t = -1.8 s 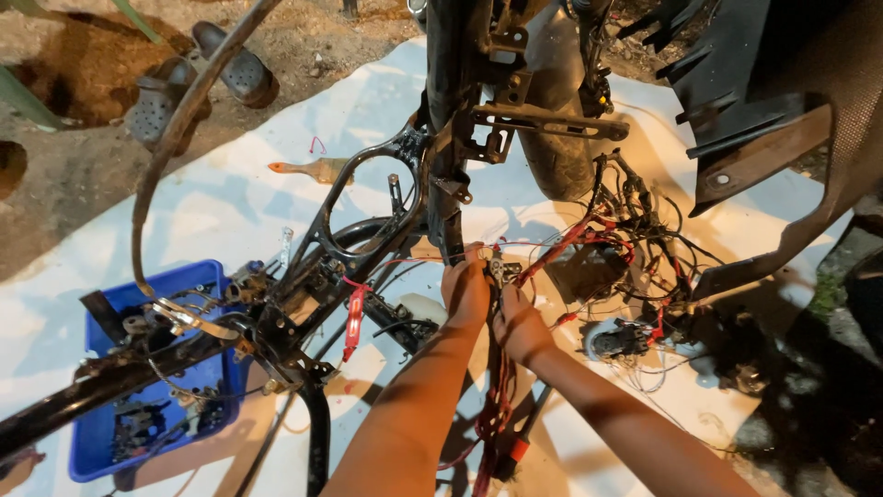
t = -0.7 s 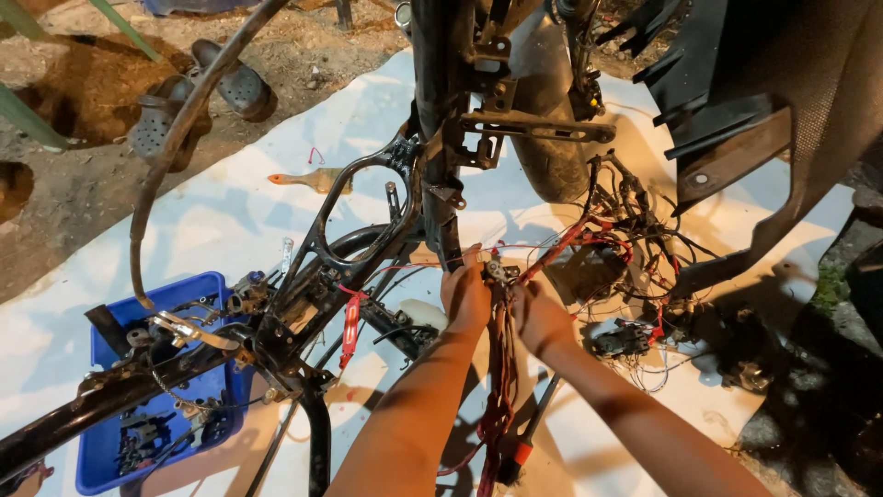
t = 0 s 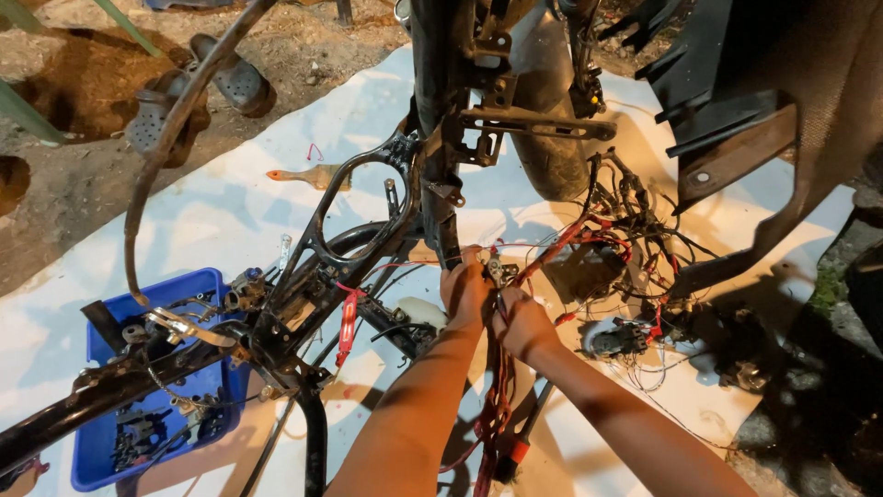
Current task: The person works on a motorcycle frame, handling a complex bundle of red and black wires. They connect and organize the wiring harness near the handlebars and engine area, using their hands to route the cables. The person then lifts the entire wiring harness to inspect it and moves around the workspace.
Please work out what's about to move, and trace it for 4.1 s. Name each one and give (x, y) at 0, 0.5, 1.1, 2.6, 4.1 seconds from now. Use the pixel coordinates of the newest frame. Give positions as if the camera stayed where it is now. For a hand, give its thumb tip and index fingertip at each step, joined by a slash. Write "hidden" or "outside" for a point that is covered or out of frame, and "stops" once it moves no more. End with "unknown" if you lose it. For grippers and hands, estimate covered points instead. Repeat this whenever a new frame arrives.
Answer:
small metal bracket: (495, 271) (495, 263) (493, 263) (473, 308) (450, 320)
small metal socket wrench: (502, 298) (519, 265) (509, 275) (484, 370) (468, 353)
left hand: (484, 265)/(482, 254) (485, 276)/(481, 251) (482, 255)/(472, 254) (465, 294)/(463, 294) (442, 319)/(438, 305)
right hand: (504, 316)/(510, 315) (537, 270)/(522, 256) (526, 287)/(521, 276) (479, 361)/(481, 358) (460, 370)/(458, 339)

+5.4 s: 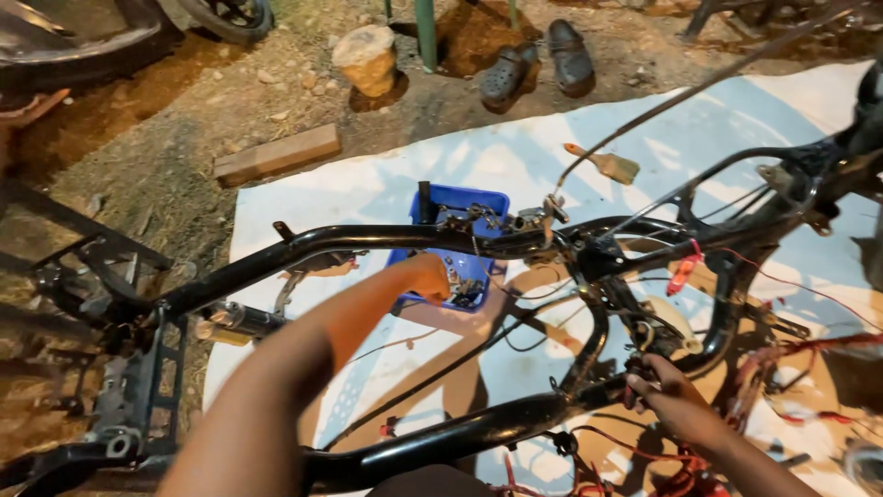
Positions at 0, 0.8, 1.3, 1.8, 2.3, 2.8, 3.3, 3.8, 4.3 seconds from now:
small metal socket wrench: (639, 364) (658, 385) (684, 355) (631, 334) (657, 339) (643, 344) (685, 365) (694, 355) (680, 410)
left hand: (444, 300)/(435, 298) (625, 397)/(596, 364) (678, 327)/(650, 330) (596, 369)/(603, 345) (677, 350)/(646, 354) (658, 359)/(631, 353) (700, 387)/(669, 369) (693, 378)/(691, 342) (583, 344)/(571, 343)
right hand: (628, 375)/(625, 366) (647, 397)/(648, 369) (698, 376)/(693, 361) (731, 343)/(769, 334) (759, 361)/(767, 363) (722, 379)/(776, 380) (724, 345)/(767, 340) (714, 348)/(704, 333) (681, 436)/(666, 406)

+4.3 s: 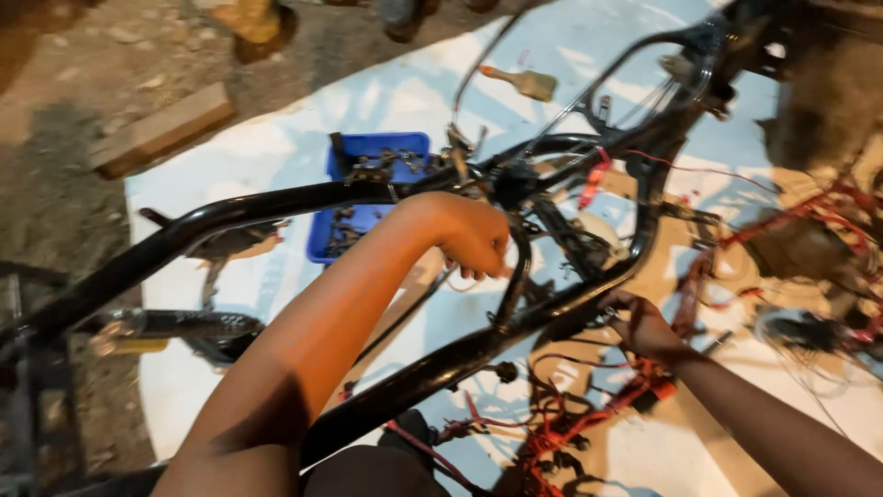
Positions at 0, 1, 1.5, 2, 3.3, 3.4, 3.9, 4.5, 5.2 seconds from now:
red and black wiring harness: (690, 297) (690, 297) (690, 297) (690, 297) (673, 338) (680, 338) (671, 331) (663, 298) (663, 298)
left hand: (498, 278)/(490, 279) (342, 277)/(335, 275) (436, 321)/(431, 315) (452, 352)/(448, 342) (422, 338)/(426, 332) (422, 338)/(426, 332) (431, 340)/(430, 334) (440, 304)/(437, 292) (369, 298)/(370, 275)
right hand: (614, 336)/(598, 312) (608, 300)/(603, 293) (608, 336)/(600, 328) (599, 370)/(589, 359) (624, 412)/(610, 401) (632, 411)/(618, 399) (629, 396)/(619, 387) (676, 343)/(693, 365) (618, 344)/(623, 334)

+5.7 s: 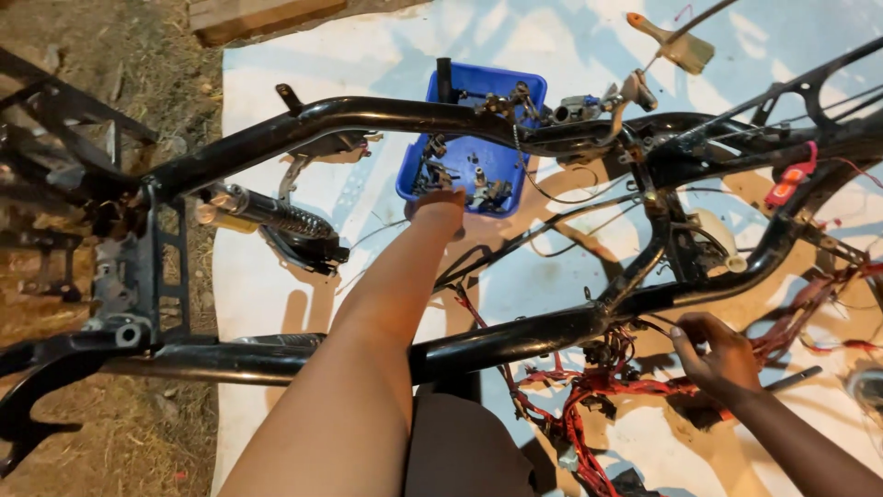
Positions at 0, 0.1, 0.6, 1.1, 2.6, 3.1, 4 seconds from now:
blue plastic parts tray: (472, 141) (468, 145) (459, 166) (481, 174) stops
left hand: (455, 232)/(458, 193) (457, 231)/(461, 202) (462, 224)/(458, 223) (391, 186)/(389, 190) (490, 189)/(484, 142) (547, 209)/(541, 152) (444, 75)/(427, 56)
right hand: (674, 332)/(681, 324) (670, 329)/(677, 321) (655, 314)/(659, 306) (662, 296)/(665, 290) (575, 247)/(624, 203) (689, 287)/(760, 247) outside

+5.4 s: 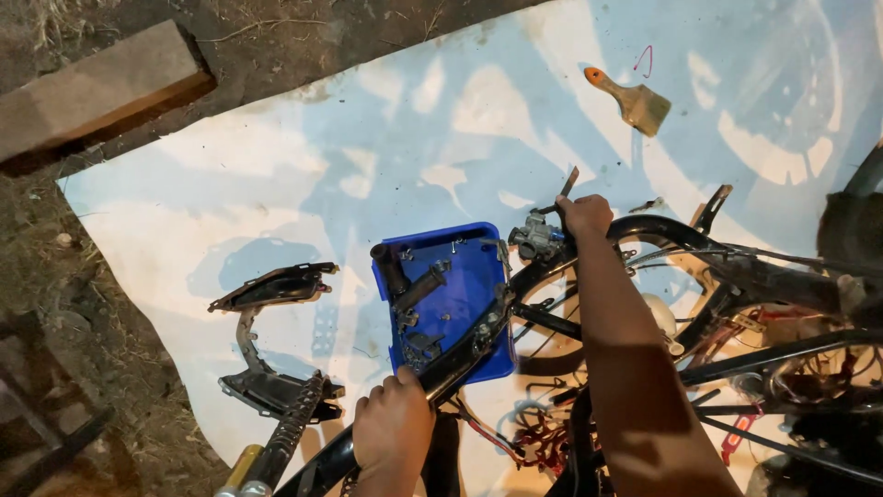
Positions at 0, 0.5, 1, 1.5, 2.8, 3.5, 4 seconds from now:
thin flat metal blade: (568, 185) (568, 182) (591, 155) (503, 234) hidden (491, 494) (492, 472)
grey carburetor with cable: (538, 239) (538, 239) (538, 239) (538, 239) (525, 393) (462, 417) (478, 416)
left hand: (407, 395)/(403, 397) (411, 396)/(406, 400) (415, 394)/(410, 394) (418, 404)/(407, 398) (423, 405)/(400, 401) (406, 399)/(395, 396) (411, 406)/(396, 402)
right hand: (556, 199)/(573, 210) (554, 195)/(564, 211) (576, 174)/(585, 175) (506, 262)/(504, 260) outside outside outside

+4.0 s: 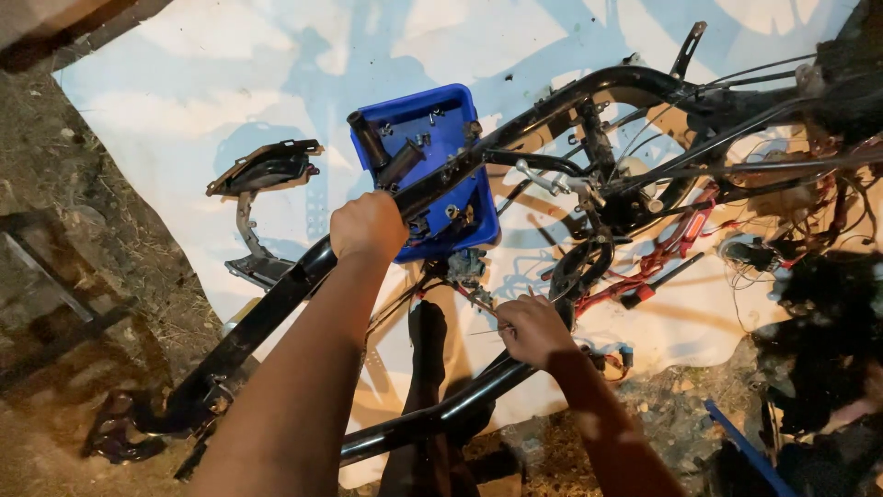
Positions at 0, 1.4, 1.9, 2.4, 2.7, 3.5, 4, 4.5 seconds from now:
thin flat metal blade: (486, 331) (587, 314) (664, 339) (690, 345) (722, 345) (799, 335) hidden hidden
grey carburetor with cable: (466, 266) (511, 301) hidden hidden hidden hidden hidden hidden
left hand: (395, 229)/(380, 226) (412, 230)/(386, 202) (614, 283)/(604, 281) (530, 269)/(530, 267) (534, 253)/(530, 253) (531, 287)/(517, 268) (561, 305)/(548, 277) (592, 296)/(589, 287)
right hand: (503, 329)/(504, 328) (566, 337)/(583, 330) (660, 352)/(660, 348) (685, 357)/(676, 355) (705, 355)/(705, 349) (785, 346)/(791, 332) (830, 356)/(834, 353) (836, 362)/(833, 369)

